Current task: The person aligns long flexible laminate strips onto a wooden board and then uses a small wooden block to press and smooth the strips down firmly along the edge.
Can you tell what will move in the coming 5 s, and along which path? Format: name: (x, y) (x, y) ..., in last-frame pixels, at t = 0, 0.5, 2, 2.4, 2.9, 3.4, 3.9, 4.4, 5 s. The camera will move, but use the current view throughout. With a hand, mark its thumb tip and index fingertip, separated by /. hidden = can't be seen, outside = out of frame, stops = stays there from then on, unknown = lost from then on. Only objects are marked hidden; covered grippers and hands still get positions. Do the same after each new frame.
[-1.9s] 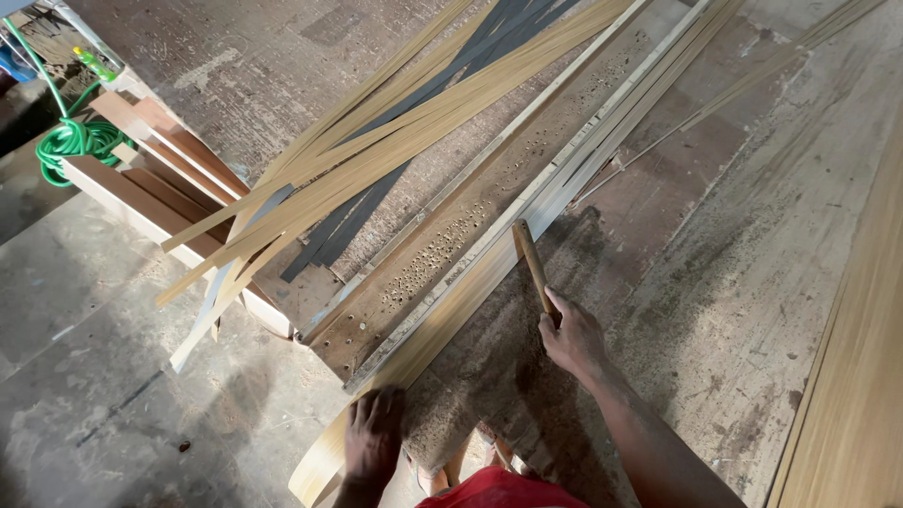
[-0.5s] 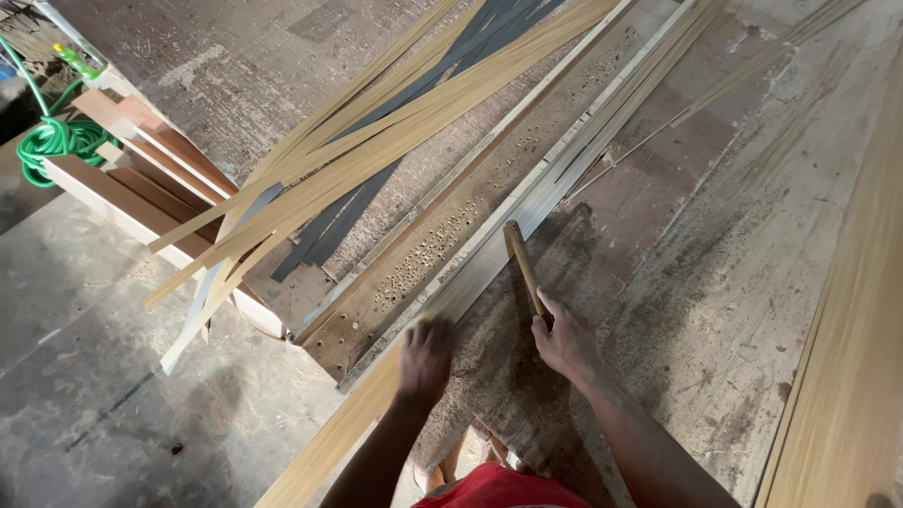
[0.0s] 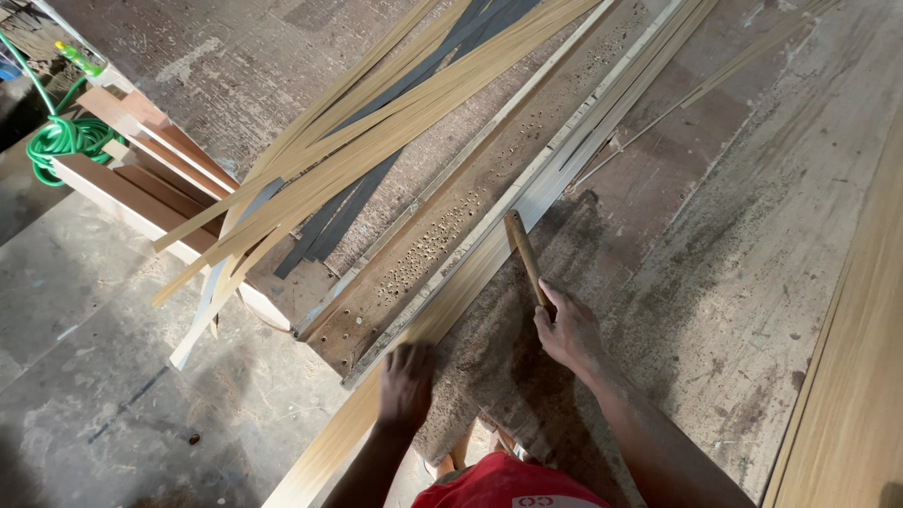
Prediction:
wooden stick: (529, 260) (530, 266) (530, 266) (532, 267) (531, 268) (534, 259) (537, 267) (541, 271) (596, 310)
wide wood-grain laminate strip: (473, 275) (485, 266) (486, 261) (478, 269) (496, 257) (522, 233) (547, 202) (572, 168) (591, 148)
left hand: (429, 367)/(436, 348) (410, 394)/(417, 372) (354, 404)/(366, 388) (333, 439)/(355, 403) (335, 445)/(354, 406) (349, 415)/(375, 381) (407, 348)/(429, 317) (463, 279)/(482, 252) (508, 232)/(520, 209)
right hand: (540, 310)/(543, 282) (541, 316)/(545, 289) (543, 318)/(546, 290) (543, 315)/(549, 288) (542, 317)/(546, 290) (544, 309)/(549, 281) (551, 314)/(552, 293) (560, 320)/(560, 294) (607, 368)/(611, 339)

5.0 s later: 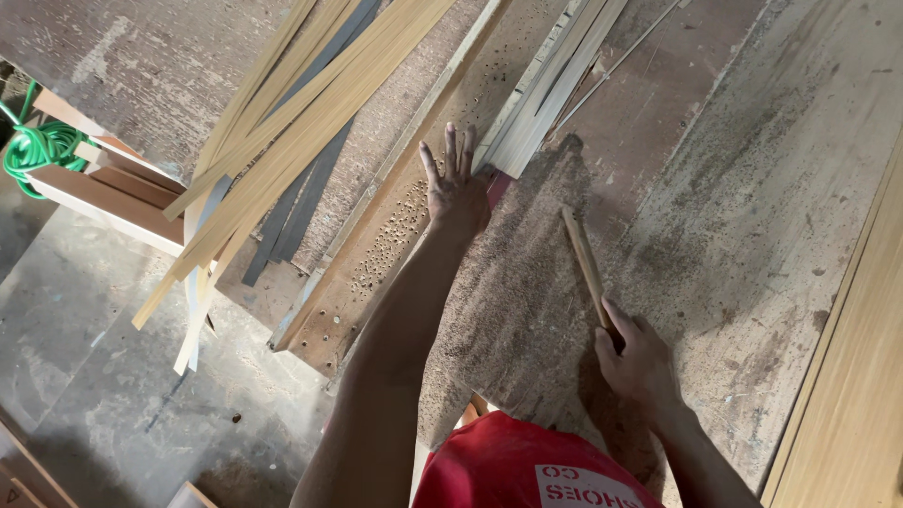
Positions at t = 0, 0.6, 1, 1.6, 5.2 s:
wooden stick: (587, 268) (605, 300) (606, 302) (655, 296) (655, 296)
wide wood-grain laminate strip: (560, 82) (567, 74) (569, 69) (397, 9) (397, 9)
left hand: (481, 193)/(493, 163) (502, 150)/(520, 122) (504, 143)/(526, 110) (510, 202)/(510, 189) (478, 280)/(468, 270)
right hand: (601, 331)/(606, 297) (612, 365)/(623, 328) (612, 367)/(624, 330) (659, 331)/(675, 312) outside

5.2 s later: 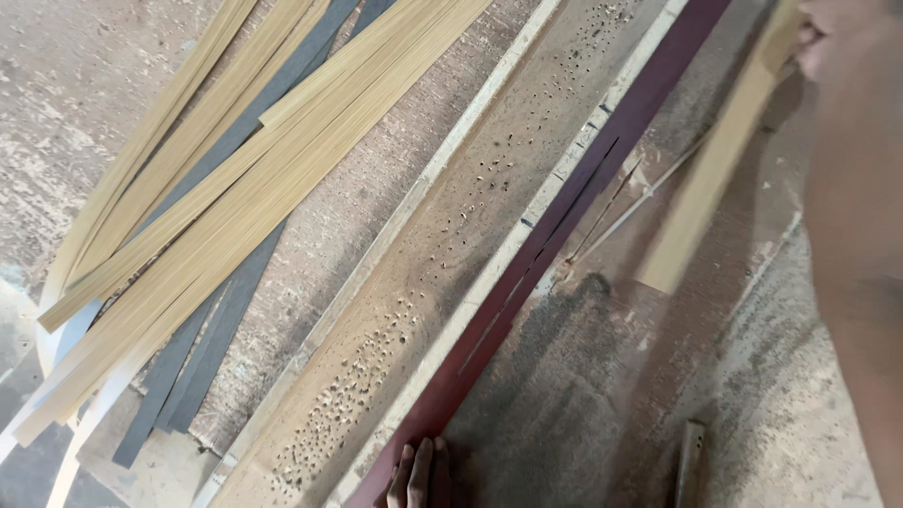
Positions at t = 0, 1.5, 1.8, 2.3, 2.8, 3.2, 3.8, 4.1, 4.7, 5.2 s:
wooden stick: (691, 466) (691, 466) (681, 472) (677, 495) (545, 445) (505, 375) (506, 374) (501, 368) (519, 327) (518, 327)
narrow wood-grain laminate strip: (722, 148) (505, 424) outside outside outside outside outside (369, 484) (397, 427) (409, 422)
left hand: (452, 465)/(440, 445) outside outside outside outside outside outside outside outside/(365, 485) (374, 499)/(385, 473)
right hand: (799, 3)/(813, 11) outside outside outside outside outside/(522, 448) outside/(524, 460) (521, 503)/(527, 446) (530, 440)/(542, 375) (529, 444)/(541, 379)

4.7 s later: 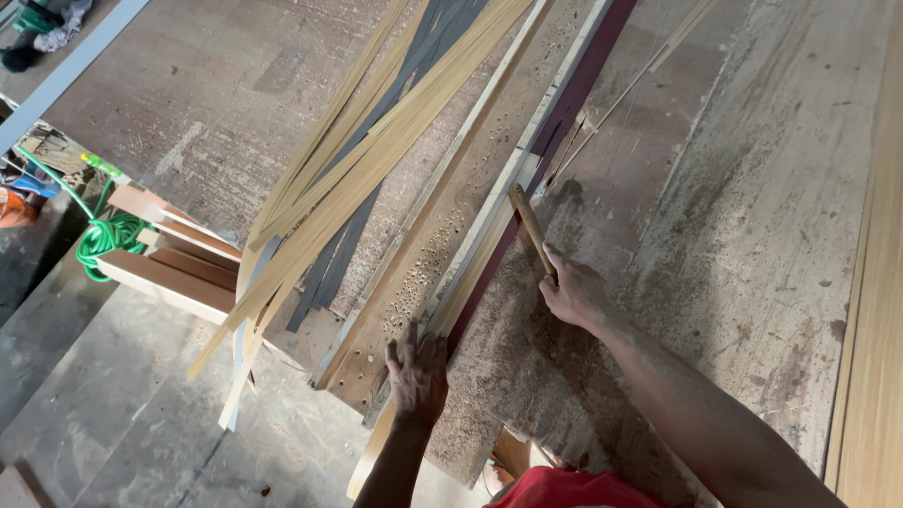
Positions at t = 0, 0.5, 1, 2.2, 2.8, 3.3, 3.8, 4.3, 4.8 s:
narrow wood-grain laminate strip: (459, 296) (466, 277) (462, 291) (499, 232) (489, 250) (497, 233) (487, 242) (497, 233) (487, 241)
left hand: (428, 360)/(441, 339) (448, 335)/(454, 314) (418, 377)/(431, 360) (461, 318)/(465, 301) (401, 427)/(408, 402) (469, 309)/(472, 289) (401, 422)/(410, 397) (467, 306)/(472, 291) (400, 423)/(410, 401)

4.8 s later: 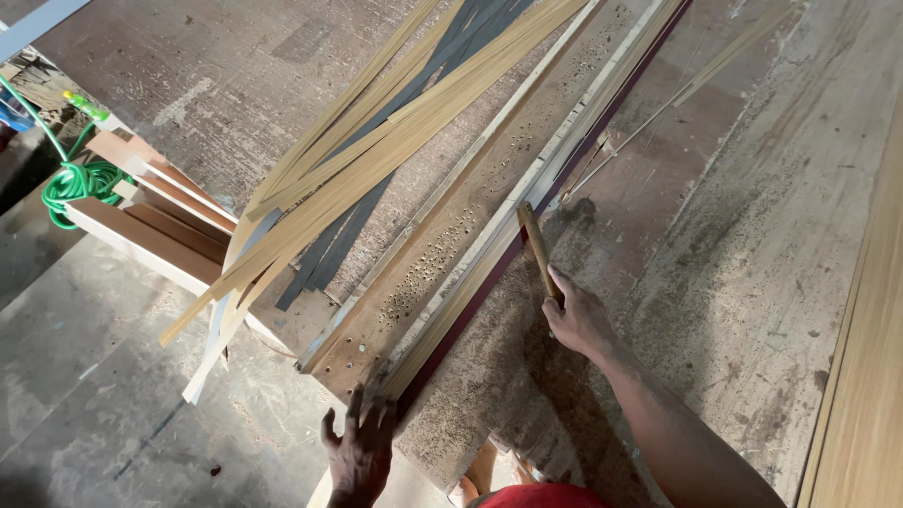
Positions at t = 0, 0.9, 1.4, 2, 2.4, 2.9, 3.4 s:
narrow wood-grain laminate strip: (494, 247) (504, 234) (510, 228) (503, 235) (512, 225) (512, 225) (537, 196)
left hand: (380, 419)/(394, 398) (393, 407)/(405, 380) (452, 327)/(460, 310) (396, 400)/(413, 378) (461, 313)/(471, 297) (397, 393)/(413, 374) (467, 308)/(474, 291)

